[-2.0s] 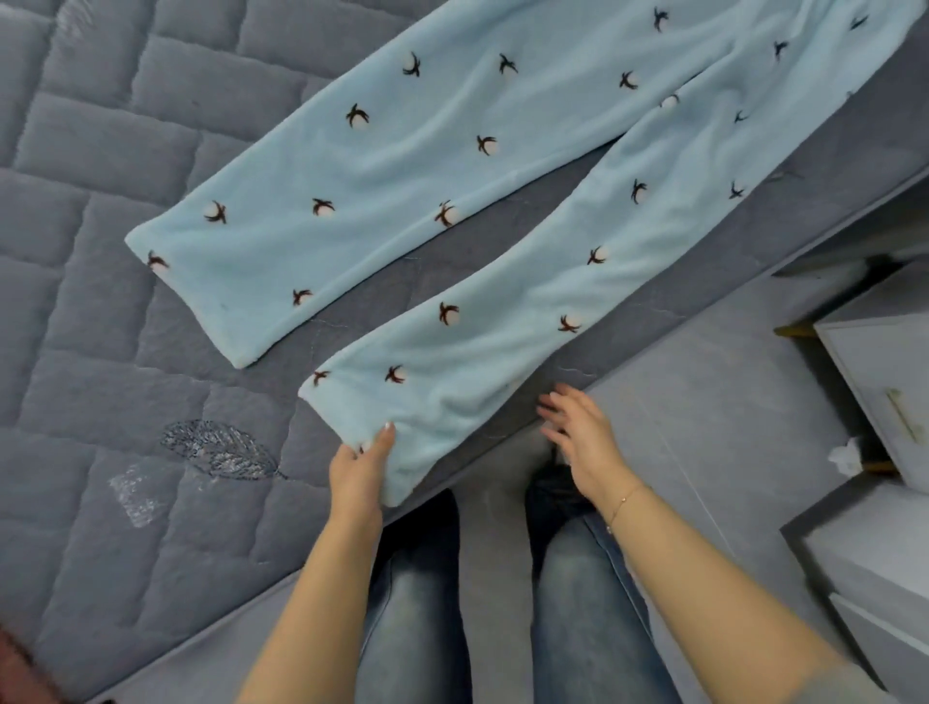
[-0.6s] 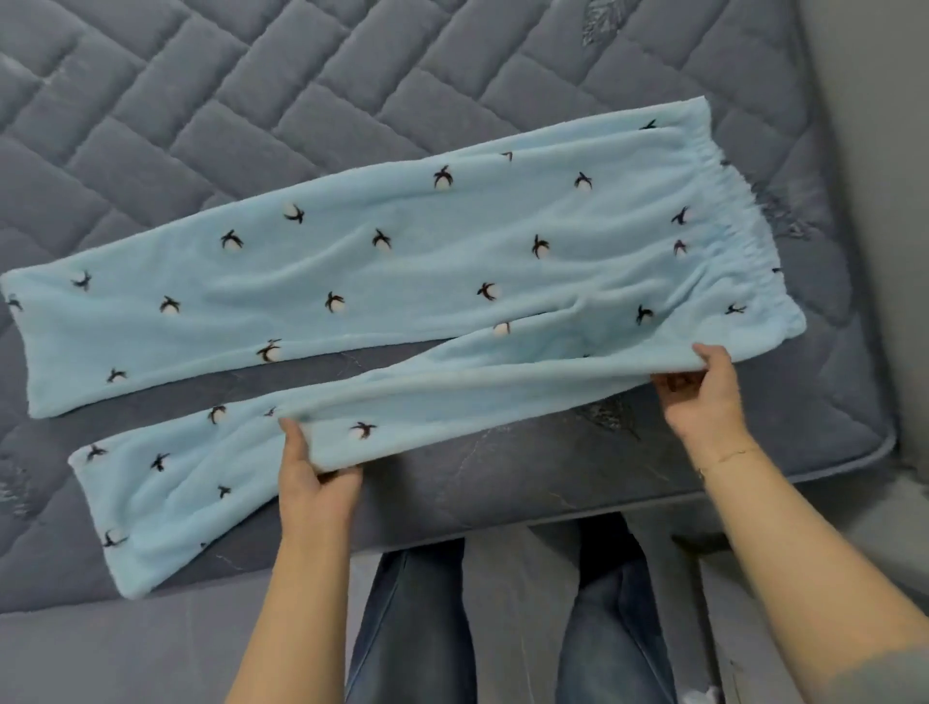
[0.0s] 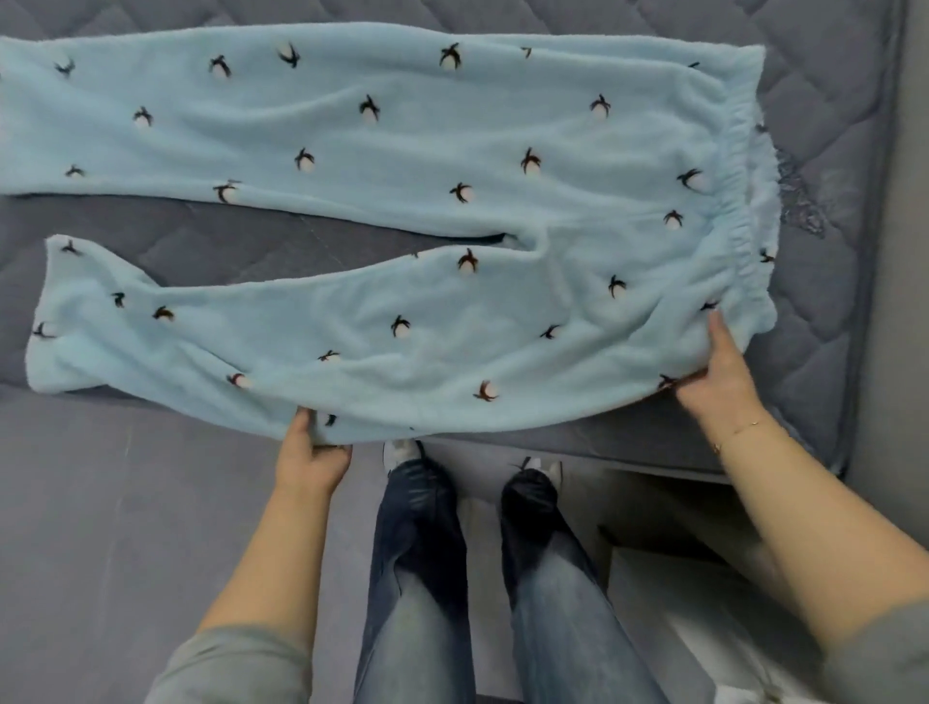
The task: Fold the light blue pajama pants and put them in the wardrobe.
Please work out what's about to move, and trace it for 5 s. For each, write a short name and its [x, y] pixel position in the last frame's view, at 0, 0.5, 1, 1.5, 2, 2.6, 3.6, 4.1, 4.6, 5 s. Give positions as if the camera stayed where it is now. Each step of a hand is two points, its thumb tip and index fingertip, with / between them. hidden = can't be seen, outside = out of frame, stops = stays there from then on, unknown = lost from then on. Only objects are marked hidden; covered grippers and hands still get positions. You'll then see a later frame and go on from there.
light blue pajama pants: [464, 276] [477, 273] [459, 180] [413, 114] [403, 124] [163, 25] [230, 84] [220, 85] [194, 179] [257, 193]
left hand: [316, 386]/[327, 384] [319, 432]/[328, 418] [210, 219]/[202, 219] [311, 96]/[302, 82] [208, 199]/[187, 172] outside outside [3, 139]/[28, 162] outside [218, 261]/[230, 263]
right hand: [711, 301]/[691, 302] [762, 371]/[723, 360] [781, 234]/[783, 232] [640, 115]/[646, 92] [358, 198]/[339, 172] [169, 104]/[179, 68] [123, 229]/[127, 206] [270, 145]/[287, 159] [210, 254]/[218, 258] [404, 272]/[401, 276]

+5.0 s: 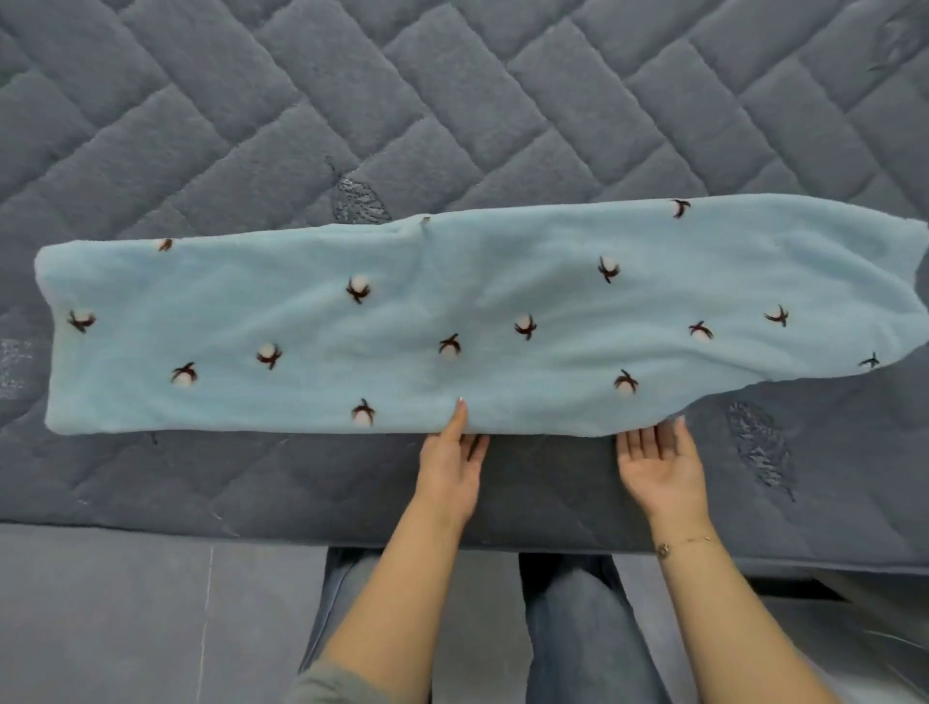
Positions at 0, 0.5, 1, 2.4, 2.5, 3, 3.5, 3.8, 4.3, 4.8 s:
light blue pajama pants: [486, 319] [581, 312] [557, 323] [580, 317] [583, 316] [589, 292] [410, 303] [392, 313] [347, 304] [279, 313]
left hand: [466, 404]/[468, 400] [691, 377]/[653, 346] [665, 439]/[662, 446] [659, 430]/[636, 439] [669, 415]/[666, 417] [618, 316]/[612, 310] [421, 309]/[477, 322] [498, 304]/[495, 311] [158, 301]/[180, 280] [122, 293]/[136, 293]
right hand: [666, 409]/[650, 406] [856, 316]/[850, 317] [867, 338]/[850, 326] [875, 322]/[827, 318] [878, 315]/[832, 311] [893, 272]/[864, 254] [508, 403]/[492, 335] [621, 370]/[623, 317] [504, 308]/[520, 251] [402, 314]/[415, 266]

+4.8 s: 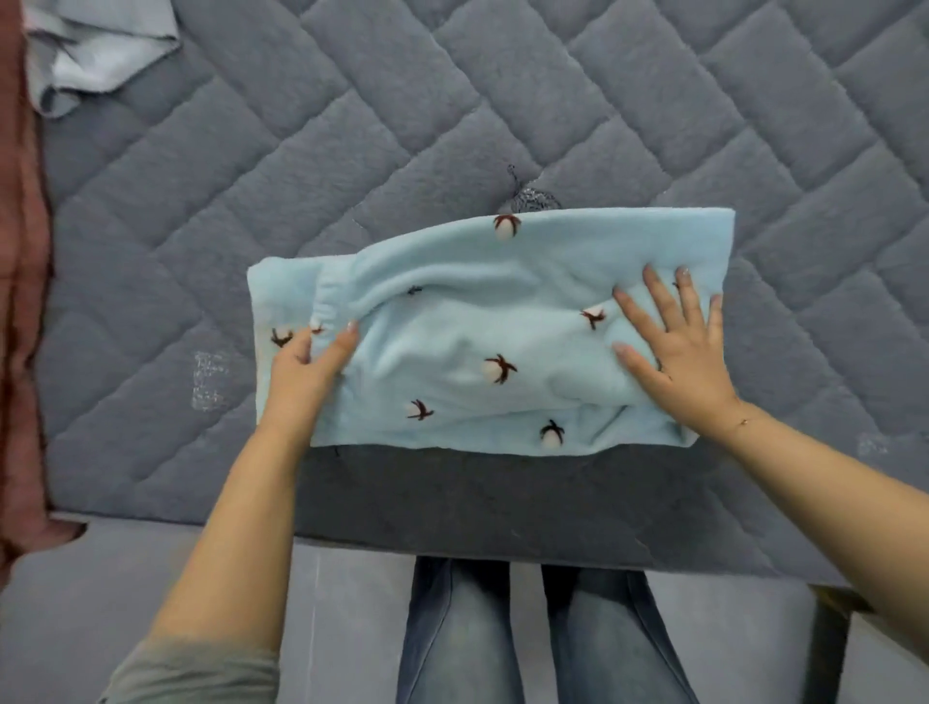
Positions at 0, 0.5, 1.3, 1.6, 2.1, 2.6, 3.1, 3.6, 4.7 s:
light blue pajama pants: [493, 337] [468, 348] [498, 349] [390, 381] [315, 363] [325, 342] [316, 360] [449, 445] hidden
left hand: [352, 318]/[358, 316] [272, 325]/[201, 273] [469, 369]/[465, 332] [231, 390]/[249, 363] [254, 397]/[234, 354] [242, 376]/[225, 356] [375, 413]/[324, 429] [360, 517]/[382, 502] unknown
right hand: [619, 338]/[621, 285] [596, 361]/[602, 295] [642, 326]/[615, 294] [403, 311]/[445, 240] [309, 365]/[297, 315] [313, 382]/[310, 318] [326, 289]/[355, 269] [508, 408]/[504, 402] unknown

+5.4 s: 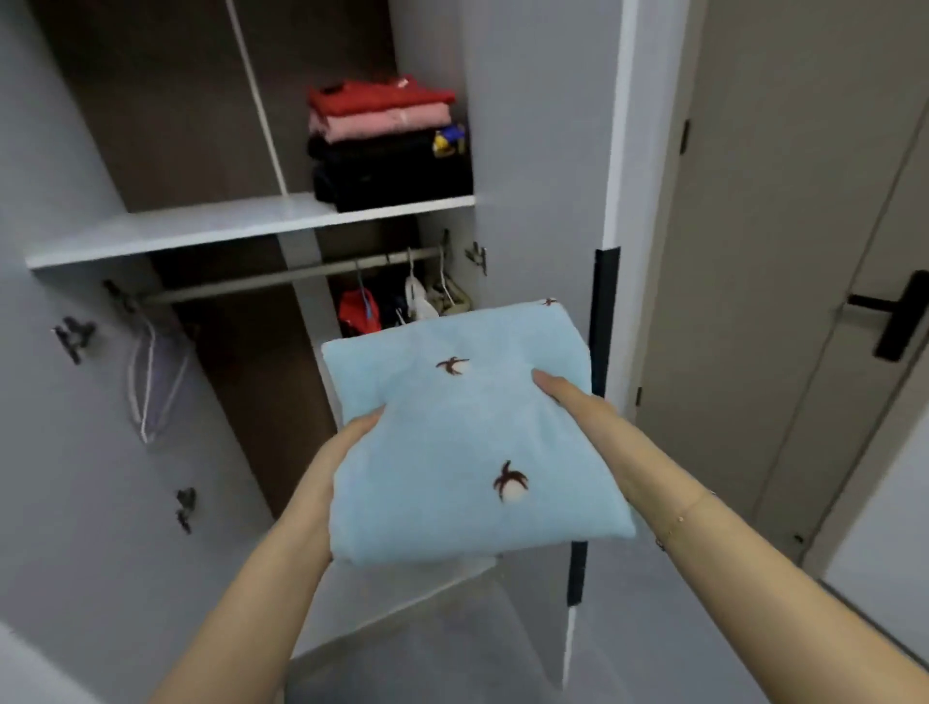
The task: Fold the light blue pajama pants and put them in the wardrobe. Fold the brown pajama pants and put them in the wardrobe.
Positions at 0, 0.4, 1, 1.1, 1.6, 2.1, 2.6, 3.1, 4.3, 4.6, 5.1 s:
light blue pajama pants: [467, 435] [258, 229] [249, 193] [257, 195] [256, 192] [280, 223] [264, 200] [173, 164] hidden hidden hidden
left hand: [402, 426]/[411, 425] [153, 189]/[174, 198] [191, 169]/[201, 182] [195, 170]/[207, 181] [205, 168]/[214, 175] [241, 176]/[241, 179] [229, 162]/[235, 174] [240, 160]/[246, 142] unknown
right hand: [539, 376]/[519, 393] [326, 179]/[315, 197] [286, 153]/[276, 110] [253, 141]/[249, 120] [222, 160]/[224, 175] [266, 173]/[277, 172] [264, 158]/[276, 163] [325, 190]/[305, 188] unknown

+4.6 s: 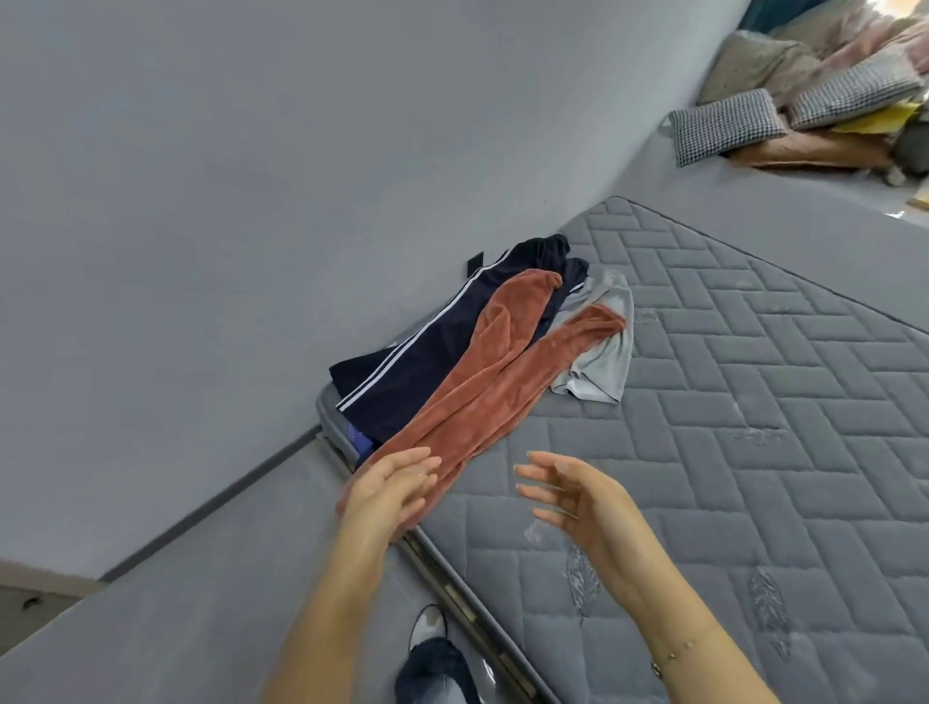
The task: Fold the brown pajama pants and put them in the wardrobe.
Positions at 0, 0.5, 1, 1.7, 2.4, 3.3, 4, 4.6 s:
brown pajama pants: [479, 385] [472, 396] [469, 385] [571, 405] [666, 525] hidden outside outside
left hand: [425, 467]/[432, 450] [386, 462]/[370, 450] [410, 409]/[419, 418] [588, 376]/[618, 380] [646, 486]/[643, 496] unknown
right hand: [552, 463]/[524, 458] [416, 429]/[402, 423] [431, 441]/[446, 442] [586, 492]/[606, 531] [873, 670]/[850, 655] unknown

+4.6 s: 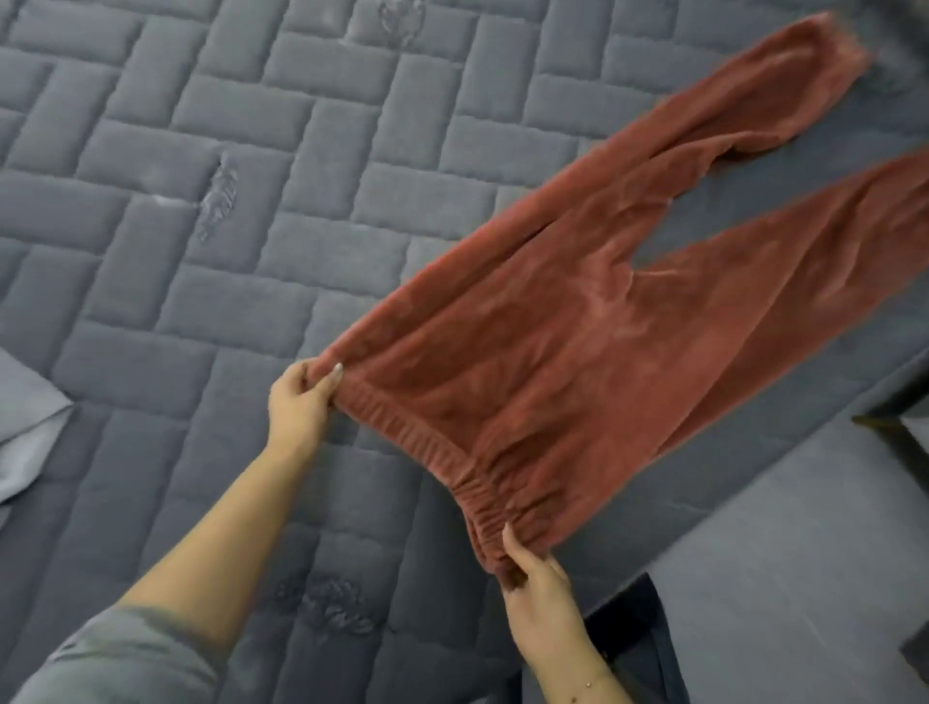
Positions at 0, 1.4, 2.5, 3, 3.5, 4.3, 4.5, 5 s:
brown pajama pants: [595, 319] [535, 362] [603, 336] [709, 225] [752, 186] [682, 210] [665, 216] [674, 208]
left hand: [340, 371]/[340, 372] [370, 567]/[378, 584] [721, 383]/[704, 365] [823, 238]/[794, 233] [845, 203]/[836, 216] [747, 157]/[750, 147] [657, 141]/[633, 140] [623, 159]/[605, 155]
right hand: [504, 528]/[497, 521] [540, 526]/[534, 525] [817, 405]/[799, 397] [914, 244]/[881, 267] outside [856, 180]/[842, 173] [779, 118]/[755, 118] [742, 83]/[731, 74]

